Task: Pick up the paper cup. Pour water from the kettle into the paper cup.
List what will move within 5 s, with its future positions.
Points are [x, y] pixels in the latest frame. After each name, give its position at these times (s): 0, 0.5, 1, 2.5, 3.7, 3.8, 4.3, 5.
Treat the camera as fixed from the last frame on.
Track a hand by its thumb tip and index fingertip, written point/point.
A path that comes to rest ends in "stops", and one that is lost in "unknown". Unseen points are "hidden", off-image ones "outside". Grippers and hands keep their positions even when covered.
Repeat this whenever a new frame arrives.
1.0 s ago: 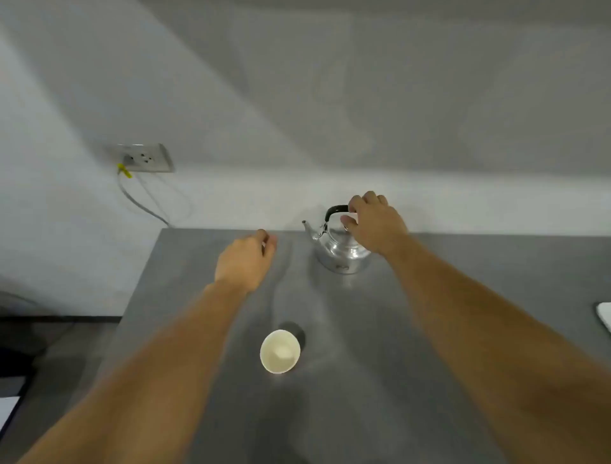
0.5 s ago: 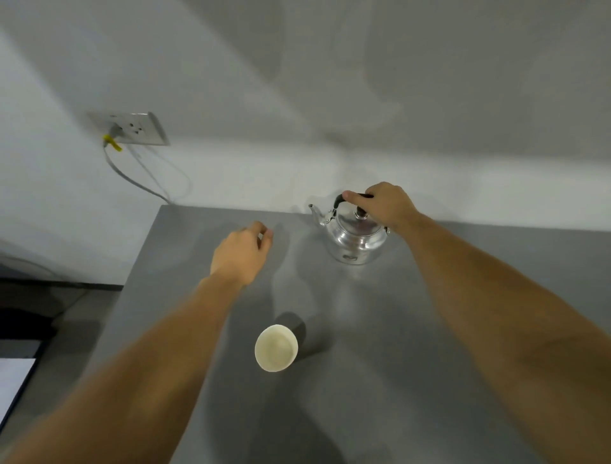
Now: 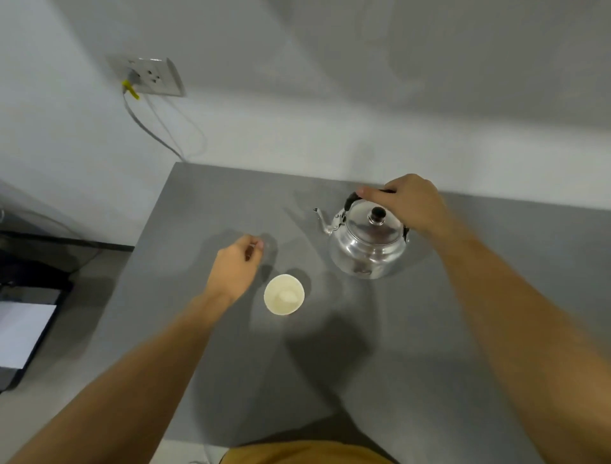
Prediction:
silver metal kettle with black handle: [369, 240] [379, 301] [373, 311] [364, 296] stops
left hand: [258, 246]/[261, 248] [285, 329]/[285, 277] [301, 316]/[296, 278] stops
right hand: [356, 188]/[387, 214] [357, 249]/[392, 273] [325, 271]/[379, 283] [302, 261]/[334, 258] [300, 263]/[330, 261] stops

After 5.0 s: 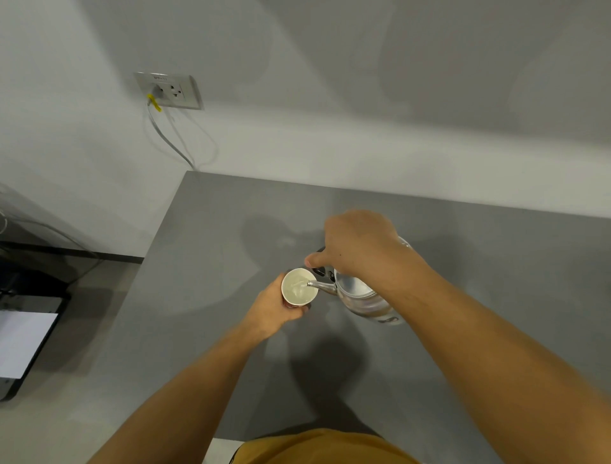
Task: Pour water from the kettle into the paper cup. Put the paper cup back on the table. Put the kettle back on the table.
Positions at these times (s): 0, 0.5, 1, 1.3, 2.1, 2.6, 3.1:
silver metal kettle with black handle: [371, 285] [370, 290] [379, 310] [377, 318] [383, 212] [370, 195] [367, 196]
left hand: [310, 311]/[302, 276] [309, 312]/[301, 277] [296, 314]/[293, 284] [272, 298]/[281, 284] [275, 219]/[276, 215] [281, 214]/[283, 209] [282, 213]/[283, 209]
right hand: [312, 254]/[340, 250] [314, 257]/[344, 253] [331, 262]/[373, 276] [339, 263]/[389, 283] [375, 170]/[417, 181] [364, 155]/[400, 163] [362, 157]/[379, 174]

